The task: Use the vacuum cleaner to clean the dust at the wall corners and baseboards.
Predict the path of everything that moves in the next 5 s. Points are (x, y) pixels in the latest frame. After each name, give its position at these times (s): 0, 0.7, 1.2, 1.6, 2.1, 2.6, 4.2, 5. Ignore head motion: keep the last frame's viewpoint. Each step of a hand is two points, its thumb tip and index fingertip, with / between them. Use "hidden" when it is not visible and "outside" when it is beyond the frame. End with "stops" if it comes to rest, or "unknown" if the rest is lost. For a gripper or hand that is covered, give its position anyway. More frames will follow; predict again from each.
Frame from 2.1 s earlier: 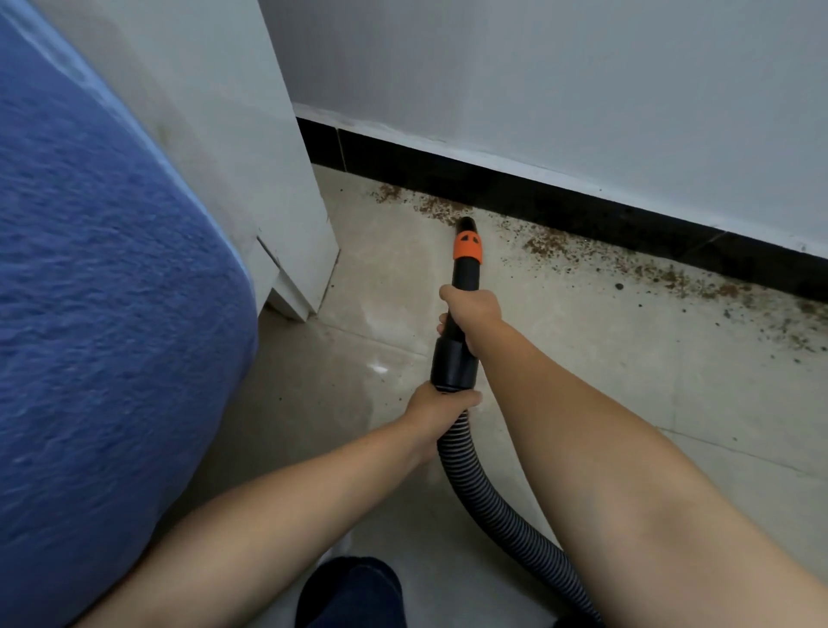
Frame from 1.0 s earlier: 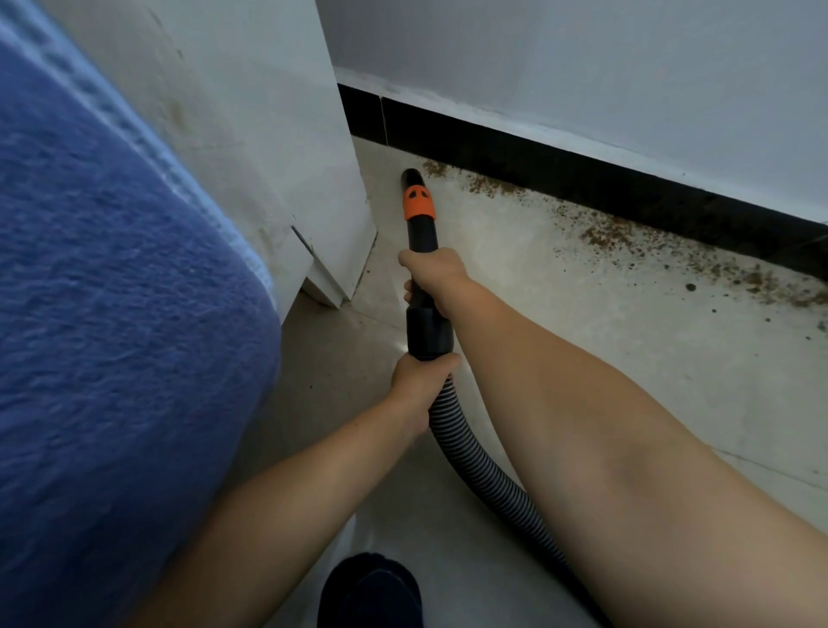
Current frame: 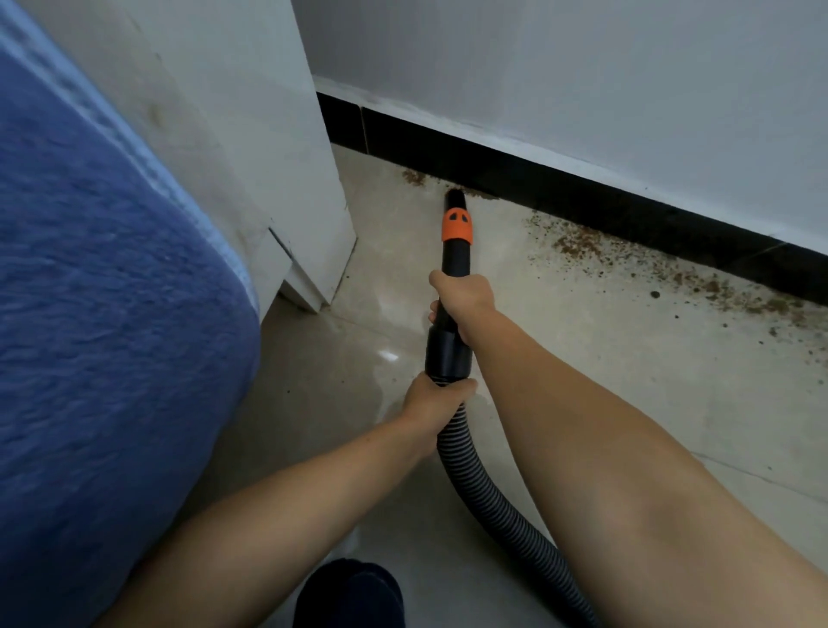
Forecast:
black vacuum hose with orange-collared nozzle: (448, 355) (432, 342) (480, 348) (430, 341) (427, 323) (477, 348) (570, 479) (552, 470)
left hand: (474, 384)/(463, 381) (461, 370)/(451, 368) (502, 385)/(489, 382) (460, 366)/(449, 365) (458, 350)/(445, 350) (500, 382)/(486, 379) (613, 538)/(581, 531) (592, 513)/(590, 514)
right hand: (430, 283)/(440, 286) (411, 270)/(420, 276) (469, 276)/(479, 283) (407, 269)/(416, 276) (408, 252)/(418, 259) (469, 274)/(480, 281) (552, 394)/(560, 396) (526, 385)/(532, 384)

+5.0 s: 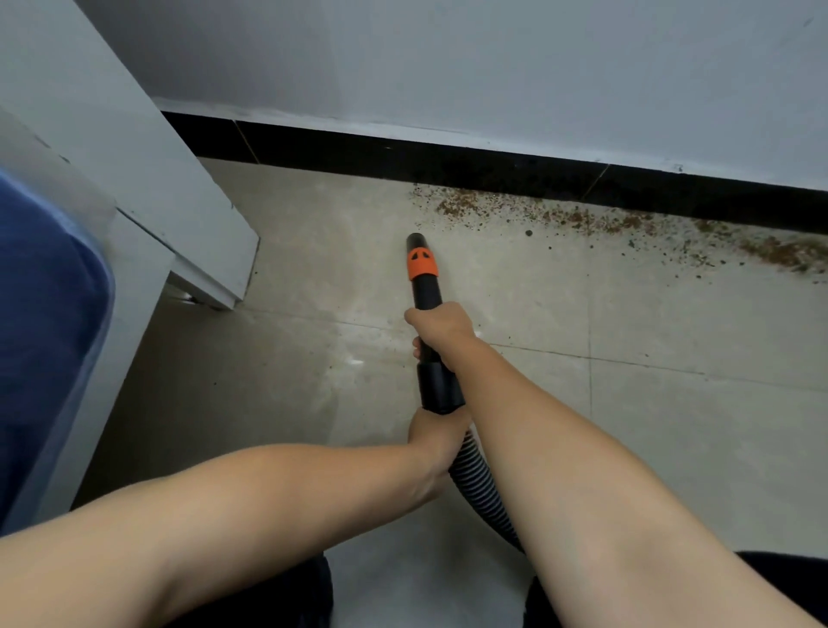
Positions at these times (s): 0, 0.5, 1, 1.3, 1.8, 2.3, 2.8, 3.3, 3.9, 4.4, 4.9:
black vacuum hose with orange-collared nozzle: (440, 386) (462, 371) (497, 367) (434, 356) (471, 358) (472, 357) (427, 343) (471, 337) (420, 333) (458, 331) (452, 327)
left hand: (474, 411)/(474, 413) (492, 402)/(481, 396) (527, 403)/(511, 395) (470, 389)/(453, 388) (499, 390)/(484, 382) (500, 385)/(487, 377) (454, 372)/(443, 365) (492, 370)/(481, 361) (448, 363)/(439, 360) (477, 362)/(468, 354) (477, 354)/(466, 351)
right hand: (408, 321)/(416, 320) (441, 304)/(451, 306) (477, 300)/(487, 305) (406, 292)/(415, 297) (462, 288)/(469, 295) (452, 289)/(461, 293) (409, 276)/(417, 282) (463, 273)/(474, 278) (399, 269)/(408, 273) (447, 266)/(457, 273) (432, 263)/(441, 269)

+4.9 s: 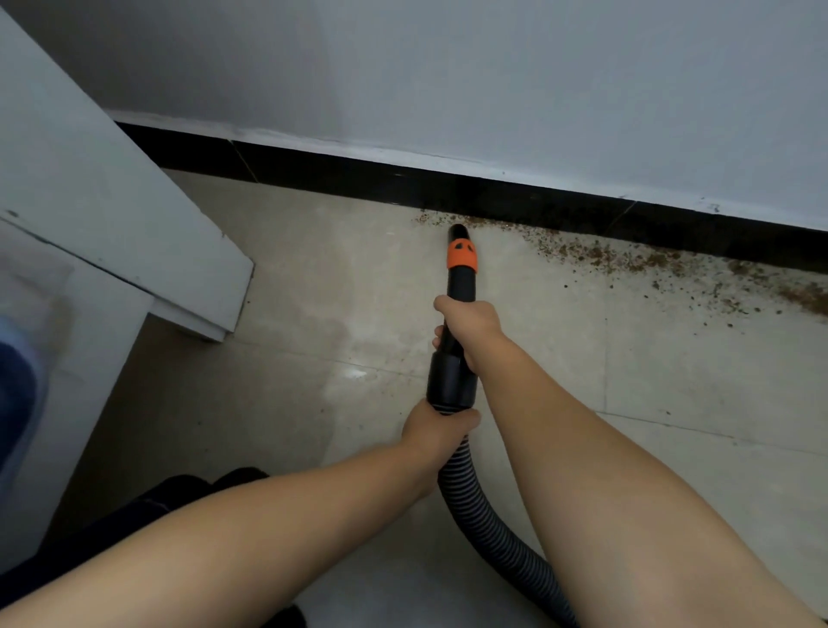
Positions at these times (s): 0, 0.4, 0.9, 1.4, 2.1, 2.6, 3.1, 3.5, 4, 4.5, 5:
black vacuum hose with orange-collared nozzle: (452, 381) (432, 370) (507, 373) (455, 364) (457, 364) (492, 368) (369, 351) (357, 339) (489, 443) (627, 465) (564, 472)
left hand: (478, 416)/(466, 408) (455, 401)/(443, 392) (527, 409)/(513, 398) (478, 391)/(464, 385) (482, 394)/(469, 384) (514, 401)/(502, 391) (399, 374)/(390, 373) (388, 359)/(378, 360) (524, 480)/(508, 469) (650, 519)/(630, 500) (598, 510)/(578, 494)
right hand: (433, 308)/(443, 314) (414, 298)/(422, 303) (498, 300)/(511, 306) (437, 291)/(447, 297) (444, 291)/(452, 297) (481, 295)/(489, 302) (317, 297)/(331, 299) (302, 286)/(316, 289) (457, 361)/(466, 368) (617, 382)/(622, 390) (539, 387)/(542, 391)

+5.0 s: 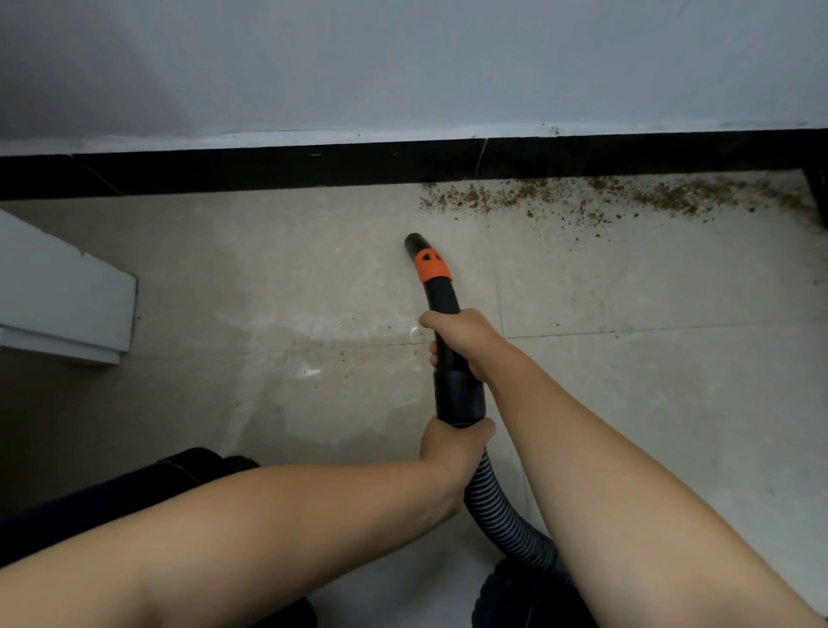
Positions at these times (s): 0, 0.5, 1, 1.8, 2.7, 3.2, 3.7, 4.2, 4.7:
black vacuum hose with orange-collared nozzle: (459, 395) (546, 374) (497, 368) (505, 339) (477, 371) (519, 392) (488, 338) (448, 345) (492, 318)
left hand: (490, 419)/(477, 412) (566, 413)/(549, 401) (516, 402)/(506, 395) (522, 375)/(509, 365) (499, 400)/(488, 393) (539, 426)/(527, 414) (507, 371)/(497, 365) (474, 374)/(464, 369) (509, 353)/(503, 351)
right hand: (422, 325)/(429, 329) (529, 303)/(538, 313) (476, 297)/(486, 302) (490, 270)/(500, 279) (447, 297)/(456, 303) (494, 314)/(502, 323) (469, 268)/(479, 276) (414, 276)/(424, 282) (479, 253)/(488, 261)

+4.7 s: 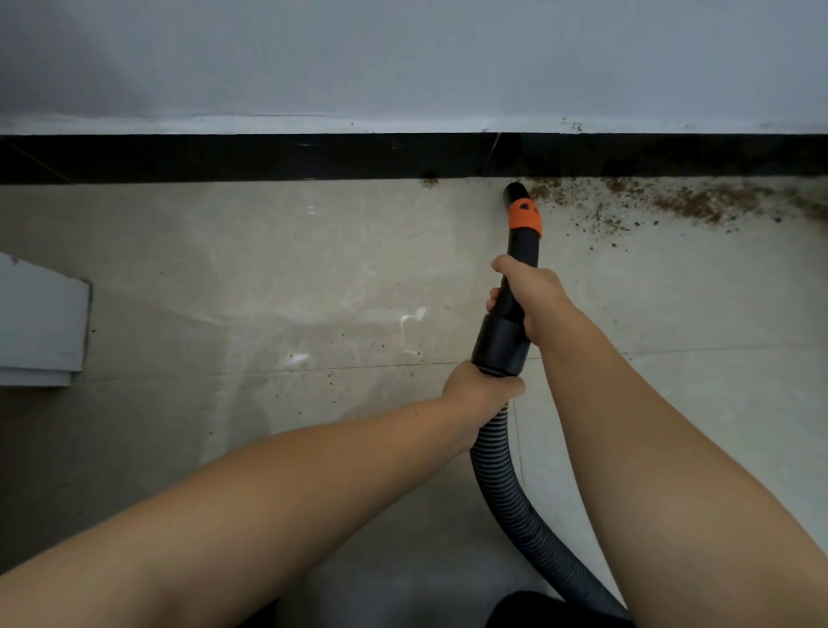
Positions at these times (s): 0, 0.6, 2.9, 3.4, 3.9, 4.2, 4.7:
black vacuum hose with orange-collared nozzle: (501, 344) (484, 340) (572, 398) (588, 420) (679, 439) (683, 417) (663, 412)
left hand: (520, 387)/(512, 381) (503, 378)/(489, 370) unknown
right hand: (489, 269)/(498, 277) (471, 263)/(481, 271) (528, 312)/(542, 318) (555, 334)/(567, 339) (652, 356)/(655, 360) (665, 338)/(666, 343) (632, 332)/(640, 338)

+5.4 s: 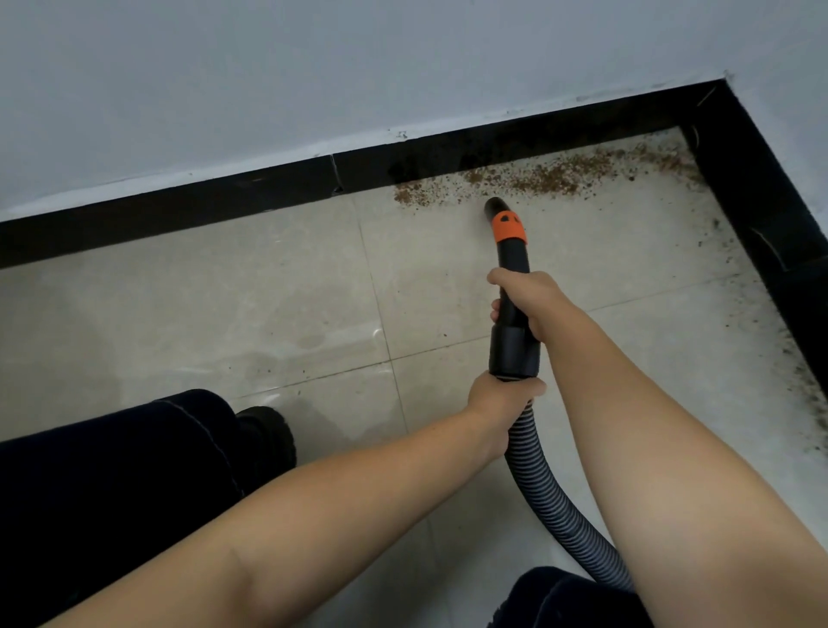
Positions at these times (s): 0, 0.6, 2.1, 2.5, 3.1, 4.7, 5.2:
black vacuum hose with orange-collared nozzle: (514, 351) (472, 364) (471, 343) (502, 320) (495, 309) (491, 306) (498, 355)
left hand: (540, 394)/(532, 389) (508, 396)/(503, 393) (510, 375)/(502, 373) (531, 353)/(522, 351) (526, 340)/(516, 339) (515, 341)/(506, 340) (536, 383)/(527, 384)
right hand: (486, 282)/(497, 289) (432, 299)/(441, 301) (427, 281)/(439, 282) (475, 253)/(484, 259) (464, 244)/(473, 249) (471, 241)/(482, 247) (453, 292)/(463, 297)

